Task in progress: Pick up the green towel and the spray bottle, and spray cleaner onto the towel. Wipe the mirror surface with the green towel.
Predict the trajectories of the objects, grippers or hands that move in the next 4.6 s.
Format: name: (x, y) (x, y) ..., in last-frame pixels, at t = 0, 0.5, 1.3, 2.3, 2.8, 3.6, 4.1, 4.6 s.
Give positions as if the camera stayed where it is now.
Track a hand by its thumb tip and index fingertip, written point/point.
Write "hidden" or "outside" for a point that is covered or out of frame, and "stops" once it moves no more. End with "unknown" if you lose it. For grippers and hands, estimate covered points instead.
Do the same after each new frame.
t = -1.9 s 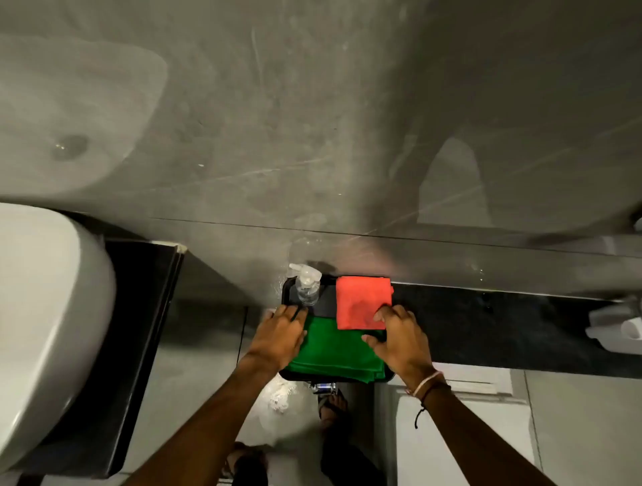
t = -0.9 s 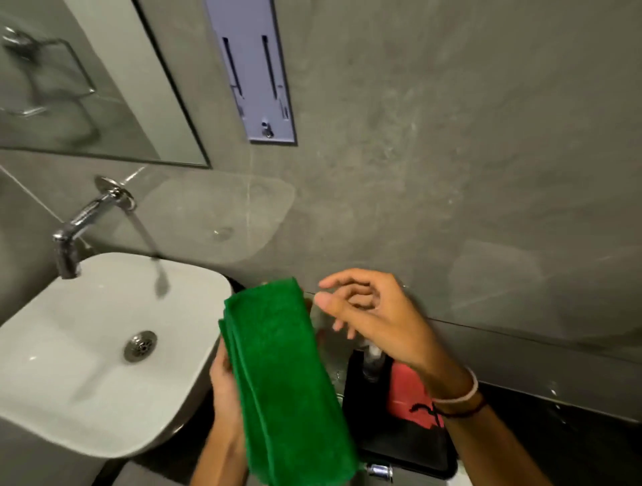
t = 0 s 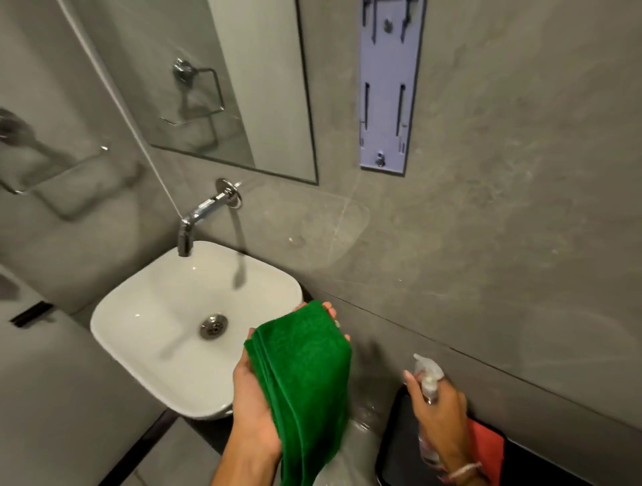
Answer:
green towel: (303, 386) (209, 208) outside (283, 331) (284, 334) outside hidden outside
clear spray bottle: (430, 411) (353, 196) (312, 69) (431, 409) (432, 413) hidden hidden hidden
left hand: (272, 327)/(321, 302) (167, 105)/(217, 105) outside (263, 251)/(305, 244) (267, 251)/(308, 243) outside unknown
right hand: (404, 381)/(413, 365) (299, 99)/(288, 122) outside (429, 389)/(425, 380) (428, 400)/(431, 388) outside unknown

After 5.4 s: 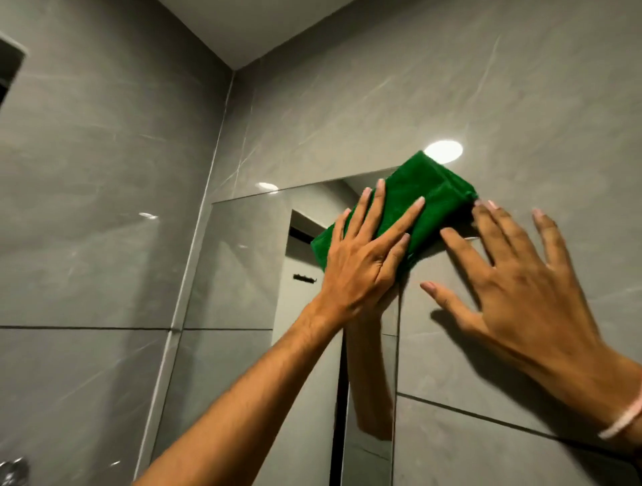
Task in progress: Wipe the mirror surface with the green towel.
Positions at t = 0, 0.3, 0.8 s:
green towel: (396, 215) (195, 374) (313, 450)
left hand: (402, 236)/(411, 198) (193, 376)/(186, 362) (323, 436)/(297, 409)
right hand: (432, 283)/(454, 223) (413, 297)/(440, 223) (414, 303)/(439, 236)

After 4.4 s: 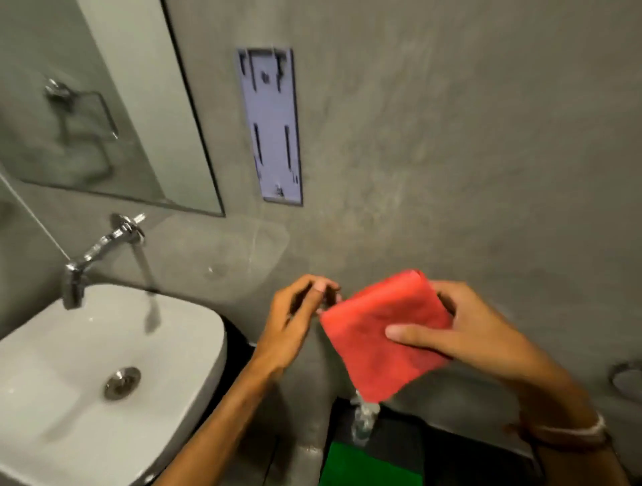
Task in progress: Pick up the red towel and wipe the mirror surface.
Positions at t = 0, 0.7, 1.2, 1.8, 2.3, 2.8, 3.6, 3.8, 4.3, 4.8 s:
red towel: (387, 333) outside outside outside outside outside outside hidden hidden (500, 227)
right hand: (384, 343)/(376, 314) outside outside outside outside outside outside unknown

